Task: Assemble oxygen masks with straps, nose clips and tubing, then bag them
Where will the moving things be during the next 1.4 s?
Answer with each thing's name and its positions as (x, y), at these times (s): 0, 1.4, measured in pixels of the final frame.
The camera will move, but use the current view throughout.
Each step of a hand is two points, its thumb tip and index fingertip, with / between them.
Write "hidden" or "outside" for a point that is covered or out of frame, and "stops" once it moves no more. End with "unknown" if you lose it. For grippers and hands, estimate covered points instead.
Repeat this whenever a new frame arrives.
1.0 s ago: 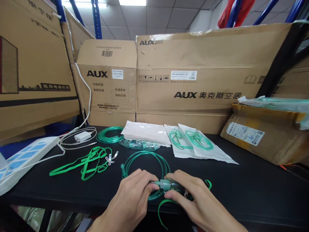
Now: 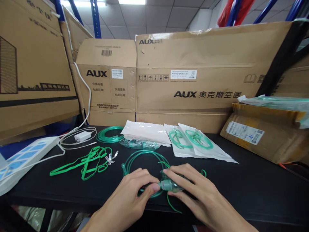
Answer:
right hand: (173, 189)/(163, 176) (164, 190)/(162, 188)

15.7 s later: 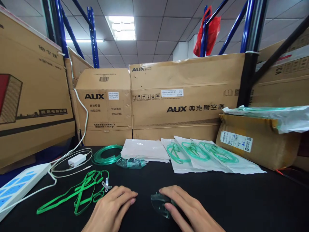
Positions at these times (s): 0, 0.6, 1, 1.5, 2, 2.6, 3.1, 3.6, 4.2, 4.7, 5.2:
clear green oxygen mask: (162, 204) (161, 205) (162, 205) (162, 205) (164, 223) (166, 225) (164, 219) (170, 203) (168, 208) (171, 210) (172, 212)
silver metal nose clip: hidden (140, 195) (147, 204) (146, 212) (151, 219) (158, 228) (149, 207) (161, 192) (163, 202) (164, 208) (165, 211)
left hand: (134, 198)/(138, 197) (137, 205)/(145, 203) (142, 203)/(147, 206) (139, 203)/(148, 206) (150, 211)/(149, 215) (154, 221)/(160, 226) (151, 210)/(145, 208) (159, 198)/(164, 209) (159, 203)/(162, 214) (161, 209)/(169, 218) (160, 210)/(168, 219)
right hand: (167, 207)/(157, 191) (169, 211)/(157, 190) (168, 213)/(157, 190) (167, 214)/(158, 191) (163, 228)/(154, 203) (166, 231)/(152, 208) outside/(153, 205) (168, 212)/(165, 200) (164, 205)/(164, 203) (163, 206)/(167, 210) (162, 209)/(164, 214)

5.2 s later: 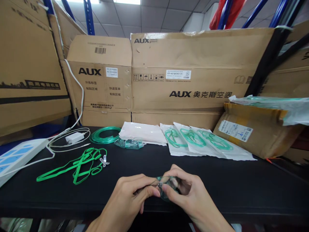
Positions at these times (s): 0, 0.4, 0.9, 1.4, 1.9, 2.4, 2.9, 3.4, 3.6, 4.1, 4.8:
clear green oxygen mask: (167, 187) (166, 188) (167, 194) (163, 184) (161, 188) (159, 195) (159, 195) (158, 194) (159, 195) (157, 194) (156, 191)
silver metal nose clip: (160, 186) (160, 188) (162, 193) (163, 189) (164, 198) (162, 212) (162, 214) (162, 213) (162, 214) (162, 216) (160, 209)
left hand: (155, 185)/(163, 192) (155, 186)/(160, 194) (158, 189)/(162, 198) (158, 189)/(159, 193) (157, 196)/(162, 198) (155, 205)/(162, 208) (153, 203)/(161, 211) (153, 202)/(162, 211) (152, 203)/(161, 211) (154, 202)/(162, 212) (151, 202)/(157, 208)
right hand: (158, 184)/(159, 188) (160, 189)/(160, 190) (161, 198)/(166, 201) (162, 192)/(162, 193) (165, 197)/(167, 201) (167, 210)/(164, 215) (165, 215)/(160, 219) (166, 213)/(160, 223) (166, 213)/(161, 224) (167, 215)/(158, 224) (165, 208)/(160, 215)

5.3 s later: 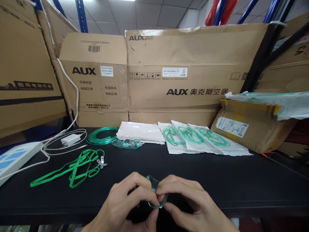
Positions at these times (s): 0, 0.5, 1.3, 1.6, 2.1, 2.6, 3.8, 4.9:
clear green oxygen mask: (156, 193) (158, 196) (160, 194) (160, 195) (161, 198) (163, 188) (153, 180) (153, 182)
silver metal nose clip: (157, 206) (159, 205) (159, 208) (159, 211) (163, 214) (162, 190) (148, 176) (148, 178)
green elastic strap: (61, 171) (61, 171) (61, 171) (61, 171) (61, 171) (61, 171) (61, 171) (106, 90)
left hand: (150, 201)/(158, 205) (161, 206)/(160, 195) (157, 201)/(157, 206) (159, 200)/(158, 208) (158, 199)/(160, 206) (155, 189)/(156, 192) (106, 165)/(109, 165) (105, 93)/(104, 93)
right hand: (164, 206)/(156, 200) (165, 211)/(163, 218) (166, 209)/(158, 218) (165, 211)/(159, 221) (164, 206)/(167, 227) (158, 197)/(158, 179) (158, 185)/(150, 169) (158, 185)/(149, 172)

